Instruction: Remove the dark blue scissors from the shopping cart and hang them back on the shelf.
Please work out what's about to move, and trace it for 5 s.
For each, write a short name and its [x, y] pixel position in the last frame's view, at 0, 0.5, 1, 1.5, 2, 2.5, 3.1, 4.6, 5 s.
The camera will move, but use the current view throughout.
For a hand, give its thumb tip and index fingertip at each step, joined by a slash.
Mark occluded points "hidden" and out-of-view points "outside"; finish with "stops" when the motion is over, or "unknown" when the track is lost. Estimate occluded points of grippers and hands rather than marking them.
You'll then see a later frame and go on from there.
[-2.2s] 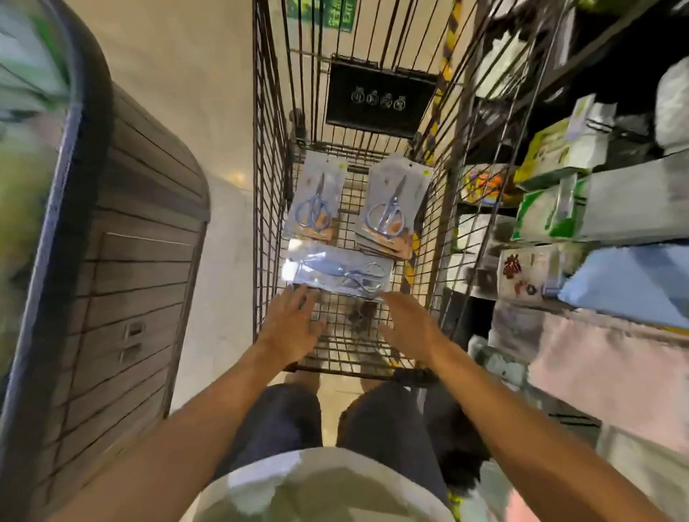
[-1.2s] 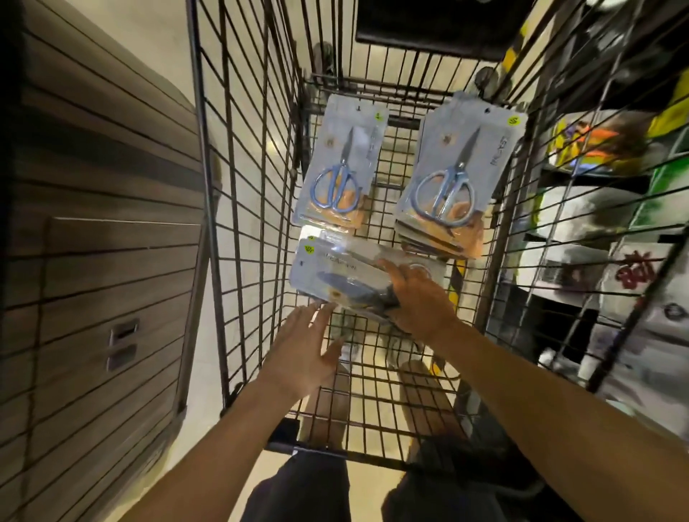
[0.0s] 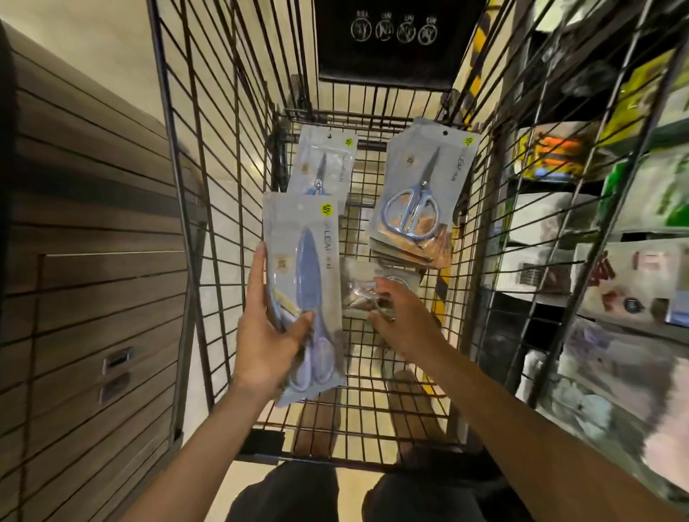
blue sheathed scissors pack: [306, 296] [293, 291] [288, 297] [289, 298] [266, 306] hidden hidden hidden hidden
blue sheathed scissors pack: [361, 287] [344, 285] [339, 309] [348, 322] hidden hidden hidden hidden hidden
left hand: [316, 314]/[265, 245] [299, 312]/[257, 251] [296, 319]/[251, 259] [297, 320]/[252, 257] [273, 347]/[162, 196] unknown
right hand: [366, 313]/[373, 277] [373, 319]/[362, 270] [359, 326]/[367, 275] [361, 335]/[359, 283] [449, 392]/[536, 288] unknown

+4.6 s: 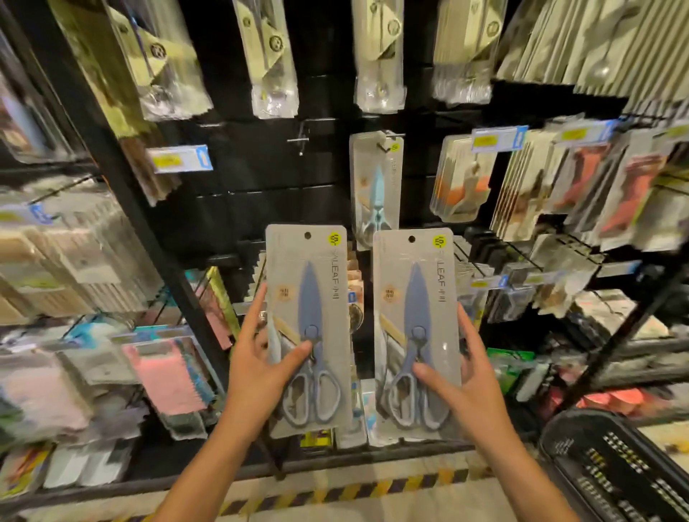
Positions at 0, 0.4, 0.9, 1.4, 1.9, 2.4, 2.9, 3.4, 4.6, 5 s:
blue sheathed scissors pack: [309, 328] [311, 254] [330, 216] [342, 198] [344, 186] [340, 180] [347, 191] [380, 211] [389, 187] [390, 184]
blue sheathed scissors pack: [416, 332] [389, 249] [395, 205] [398, 198] [389, 185] [386, 181] [386, 181] [386, 181] hidden hidden
left hand: [310, 345]/[267, 284] [317, 276]/[276, 222] [331, 240]/[293, 191] [341, 223]/[303, 176] [342, 210]/[304, 162] [340, 206]/[299, 157] [349, 216]/[306, 167] [382, 226]/[339, 165] [381, 219]/[356, 161] [371, 239]/[349, 194]
right hand: [416, 367]/[456, 305] [397, 290]/[432, 238] [395, 242]/[424, 197] [394, 233]/[421, 189] [384, 219]/[414, 183] [384, 223]/[412, 187] [358, 248]/[377, 200] [389, 258]/[406, 214] [392, 243]/[410, 197] [402, 250]/[410, 221]

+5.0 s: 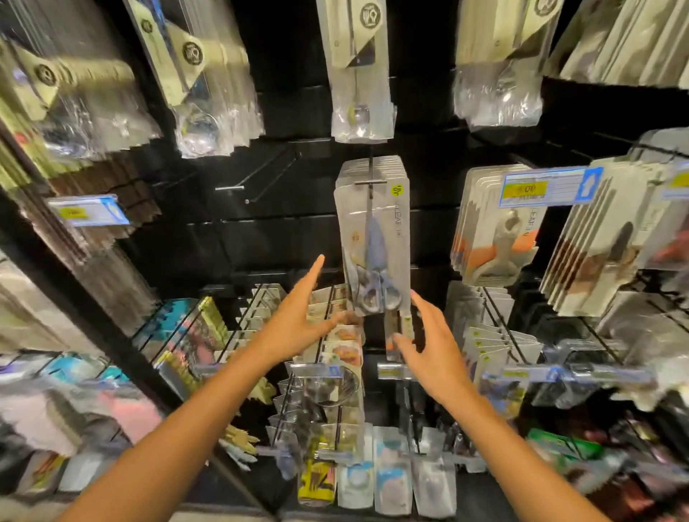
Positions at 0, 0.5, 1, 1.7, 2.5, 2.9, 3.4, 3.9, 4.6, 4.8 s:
left hand: [347, 321]/[323, 254] [216, 448]/[216, 399] outside outside outside outside outside outside outside outside
right hand: [395, 333]/[412, 291] [273, 434]/[261, 401] outside outside outside outside outside outside outside outside

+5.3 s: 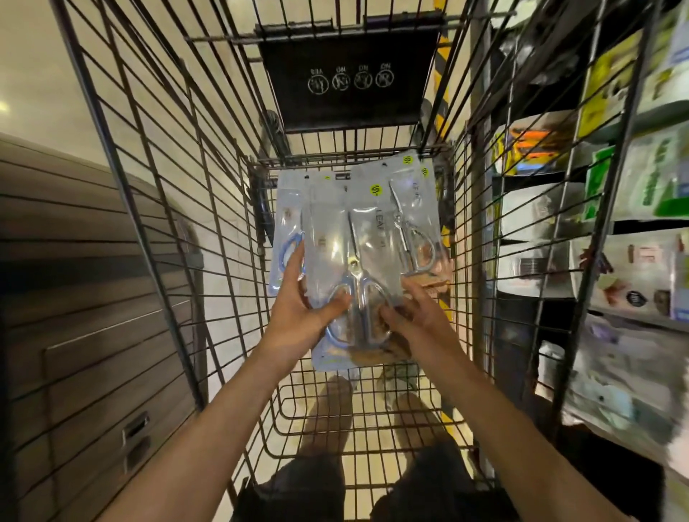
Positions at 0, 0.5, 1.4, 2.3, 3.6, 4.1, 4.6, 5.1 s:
blue-handled steel scissors pack: [353, 269] [308, 261] [305, 257] [306, 504] hidden hidden hidden hidden
blue-handled steel scissors pack: [409, 223] [397, 221] [392, 223] hidden hidden hidden hidden hidden
left hand: [348, 300]/[310, 240] [306, 291]/[264, 235] [306, 277]/[256, 225] unknown
right hand: [381, 314]/[385, 288] [399, 258]/[426, 224] [398, 252]/[430, 220] outside unknown

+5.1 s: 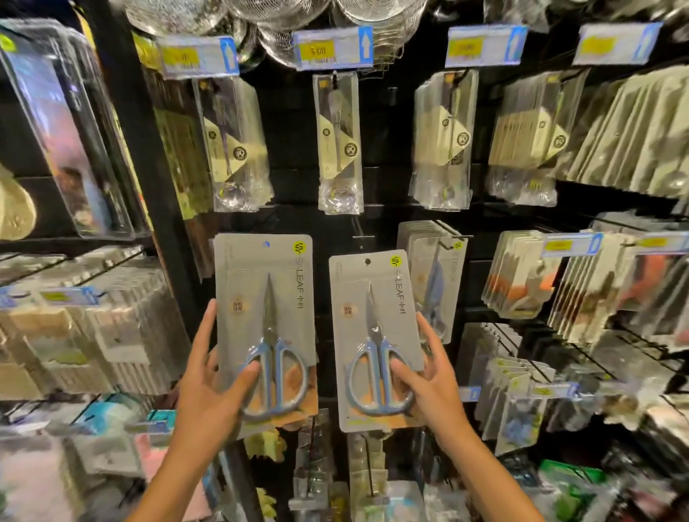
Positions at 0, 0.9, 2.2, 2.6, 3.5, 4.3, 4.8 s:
blue-handled steel scissors pack: [267, 332] [250, 296] [254, 253] [250, 275] [342, 327] [354, 300] [355, 276]
blue-handled steel scissors pack: [376, 339] [329, 299] [341, 261] [296, 239] [296, 239] [296, 239] hidden
left hand: [261, 364]/[215, 302] [255, 330]/[214, 275] [253, 292]/[210, 237] [259, 311]/[217, 257] [345, 345]/[313, 277] [351, 327]/[326, 268] [352, 303]/[328, 255]
right hand: [395, 365]/[416, 318] [374, 335]/[396, 296] [357, 299]/[378, 273] [319, 324]/[332, 290] [375, 372]/[393, 324] [372, 345]/[395, 300] [361, 313]/[386, 278]

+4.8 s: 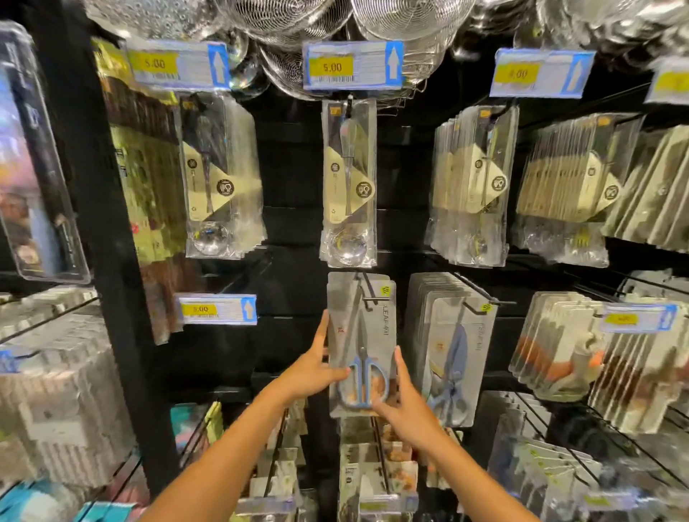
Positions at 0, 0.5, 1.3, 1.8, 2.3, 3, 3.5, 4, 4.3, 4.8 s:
blue-handled steel scissors pack: [362, 344] [359, 327] [355, 332] hidden hidden hidden hidden hidden hidden hidden
left hand: [355, 375]/[327, 310] [346, 361]/[324, 306] outside/[227, 492] unknown
right hand: [366, 387]/[397, 342] [360, 382]/[385, 339] outside/[254, 496] outside outside outside outside outside outside outside

